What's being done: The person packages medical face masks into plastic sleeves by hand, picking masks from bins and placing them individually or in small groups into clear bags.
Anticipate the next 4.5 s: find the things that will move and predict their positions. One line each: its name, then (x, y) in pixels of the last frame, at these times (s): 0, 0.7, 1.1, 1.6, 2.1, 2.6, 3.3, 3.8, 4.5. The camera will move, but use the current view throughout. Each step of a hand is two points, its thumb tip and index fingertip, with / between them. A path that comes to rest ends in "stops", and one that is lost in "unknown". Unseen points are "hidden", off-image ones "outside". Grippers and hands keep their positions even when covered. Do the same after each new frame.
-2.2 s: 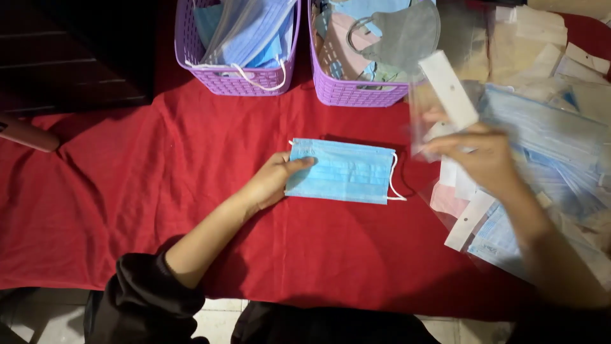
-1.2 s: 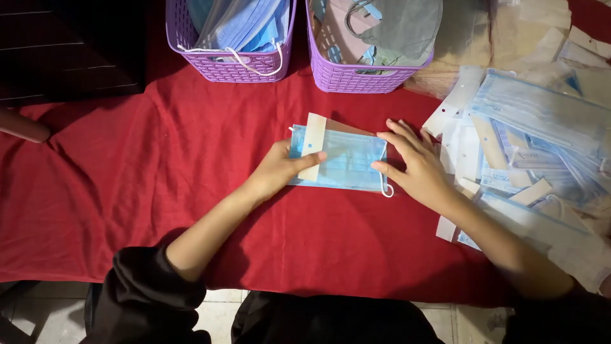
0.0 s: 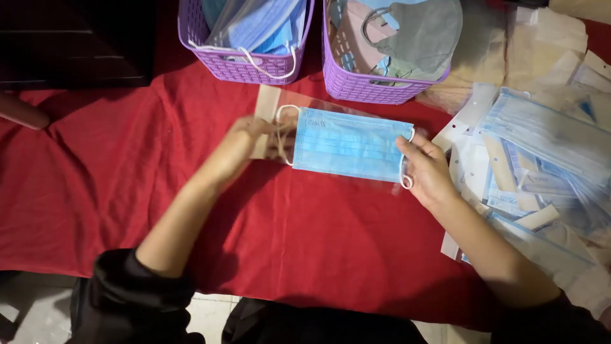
bright blue face mask: (352, 145) (358, 159) (356, 158) (349, 162) (348, 161) (348, 157) (365, 153) (420, 119) (381, 138)
clear plastic sleeve with white header: (332, 139) (312, 145) (289, 140) (291, 146) (251, 109) (300, 165) (278, 166) (286, 159) (281, 160)
left hand: (284, 125)/(291, 131) (347, 145)/(346, 109) (313, 132)/(314, 123) (324, 140)/(325, 123) (289, 82)/(290, 77) (349, 199)/(338, 169) (312, 135)/(316, 133) (314, 139)/(314, 131) (313, 139)/(322, 122)
right hand: (397, 140)/(391, 137) (400, 139)/(396, 130) (396, 140)/(392, 131) (391, 146)/(387, 136) (383, 151)/(381, 133) (387, 144)/(385, 130) (412, 143)/(402, 133) (472, 122)/(477, 127) (439, 143)/(435, 134)

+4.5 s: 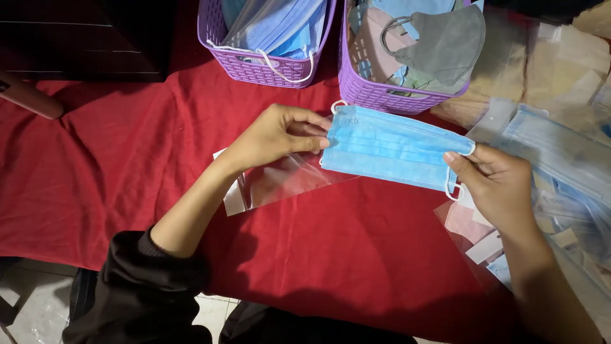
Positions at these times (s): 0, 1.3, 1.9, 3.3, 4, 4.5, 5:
bright blue face mask: (393, 148) (410, 162) (390, 143) (346, 143) (333, 130) (334, 134) (337, 135)
clear plastic sleeve with white header: (291, 164) (297, 153) (313, 134) (333, 142) (315, 125) (318, 130) (319, 131)
left hand: (325, 145)/(335, 128) (352, 137)/(357, 119) (341, 122)/(346, 101) (365, 190)/(369, 169) (340, 165)/(353, 176) (340, 166)/(353, 179) (343, 170)/(355, 184)
right hand: (453, 157)/(449, 148) (469, 171)/(522, 200) (438, 154)/(437, 142) (396, 151)/(397, 139) (401, 142)/(401, 142) (412, 147)/(409, 134) (412, 141)/(409, 130)

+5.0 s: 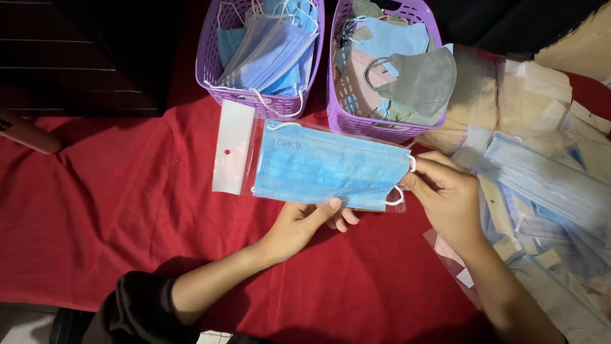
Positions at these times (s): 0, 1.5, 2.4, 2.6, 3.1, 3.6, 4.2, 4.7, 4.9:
bright blue face mask: (330, 167) (335, 174) (333, 183) (333, 183) (413, 158) (571, 190) (585, 205) stops
clear plastic sleeve with white header: (313, 163) (328, 172) (328, 183) (328, 183) (401, 154) (567, 182) (583, 200) stops
left hand: (337, 200)/(349, 213) (355, 214)/(364, 220) (341, 197)/(339, 156) (342, 202)/(343, 157) (355, 227)/(358, 174) (349, 222)/(362, 178) (346, 224)/(356, 179) (283, 55)/(286, 47) (270, 55)/(255, 55)
right hand: (401, 171)/(398, 161) (385, 178)/(379, 162) (353, 188)/(360, 152) (362, 180)/(365, 152) (458, 163)/(458, 136) outside (375, 223)/(378, 187) (353, 231)/(353, 191) (354, 233)/(353, 193)

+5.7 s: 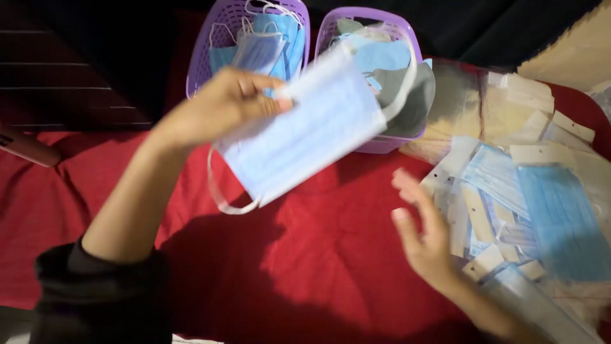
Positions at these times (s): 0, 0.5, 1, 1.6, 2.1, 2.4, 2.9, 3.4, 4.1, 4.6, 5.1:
pale lavender-blue face mask: (301, 126) (363, 193) (341, 208) (335, 218) (335, 218) (337, 213) (337, 205) (326, 189) (346, 198) (352, 212) (358, 201)
clear plastic sleeve with white header: hidden hidden hidden (517, 125) (548, 109) (379, 192) (354, 207) (334, 188) (330, 196) (279, 162) (307, 219)
left hand: (294, 124)/(309, 121) (323, 197)/(330, 182) (310, 200)/(318, 202) (307, 201)/(309, 211) (308, 200)/(314, 204) (306, 190)/(310, 197) (319, 206)/(319, 184) (294, 183)/(295, 174) (288, 184)/(298, 167) (256, 159)/(263, 139) (263, 197)/(254, 165)
right hand: (408, 205)/(413, 169) (410, 186)/(412, 175) (522, 131)/(520, 118) (526, 112)/(529, 110) (533, 110)/(529, 89) (384, 211)/(371, 207) (365, 208)/(359, 183) (417, 180)/(408, 164) (402, 193)/(399, 191) (399, 199)/(400, 194) (405, 198)/(404, 191)

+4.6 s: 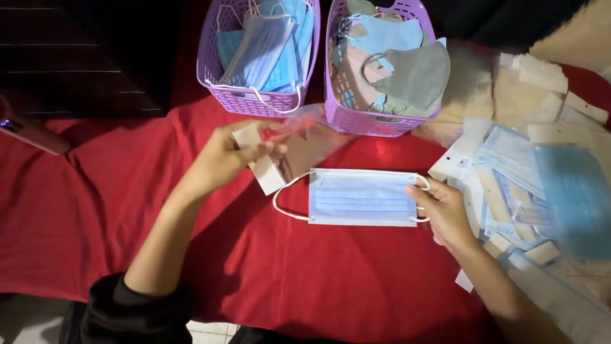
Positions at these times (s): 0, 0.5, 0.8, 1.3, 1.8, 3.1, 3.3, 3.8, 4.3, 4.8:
pale lavender-blue face mask: (363, 198) (370, 186) (366, 187) (367, 193) (364, 194) (391, 179) (420, 162) (403, 172) (396, 175) (397, 177)
clear plastic sleeve with white header: (294, 145) (320, 204) (311, 215) (310, 221) (300, 177) (289, 167) (289, 167) (300, 165) (296, 168) (298, 172)
left hand: (271, 142)/(278, 122) (277, 181)/(267, 150) (342, 205)/(341, 188) (345, 228)/(339, 211) (329, 171)/(331, 154) (335, 160)/(331, 138) (334, 157)/(329, 135) (339, 159)/(334, 141) (331, 152)/(333, 137) (334, 151)/(337, 146)
right hand: (411, 184)/(412, 179) (418, 182)/(417, 176) (411, 185)/(411, 178) (412, 187)/(412, 182) (409, 188)/(410, 180) (445, 180)/(451, 178) (474, 173)/(491, 197) (449, 183)/(458, 191) (451, 184)/(456, 181) (452, 183)/(455, 175)

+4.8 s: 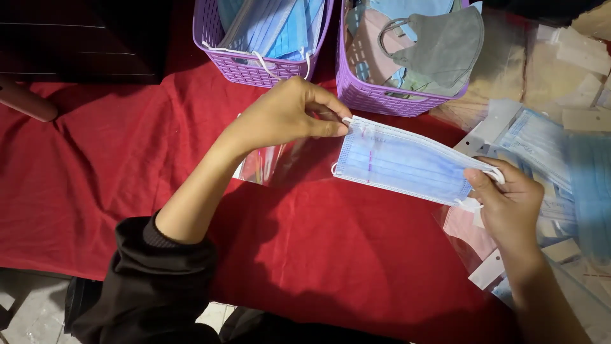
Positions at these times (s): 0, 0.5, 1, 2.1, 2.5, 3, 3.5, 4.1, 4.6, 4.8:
pale lavender-blue face mask: (411, 162) (405, 162) (410, 161) (382, 146) (360, 151) (359, 154) (373, 140) (342, 157) (353, 145) (337, 153)
clear plastic sleeve with white header: (307, 153) (307, 152) (311, 144) (319, 149) (314, 147) (313, 151) (335, 134) (323, 146) (336, 136) (328, 148)
left hand: (349, 132)/(352, 125) (355, 131)/(355, 125) (358, 131)/(349, 129) (362, 125)/(356, 126) (364, 136)/(366, 124) (360, 144)/(359, 102) (363, 205)/(367, 194) (375, 197)/(376, 175) (343, 172)/(353, 170) (354, 191)/(361, 180)
right hand: (471, 171)/(475, 162) (466, 173)/(470, 164) (472, 174)/(474, 166) (438, 149)/(443, 136) (414, 156)/(415, 151) (410, 155)/(409, 151) (425, 148)/(424, 148) (392, 181)/(391, 179) (400, 172)/(399, 169) (393, 178)/(393, 177)

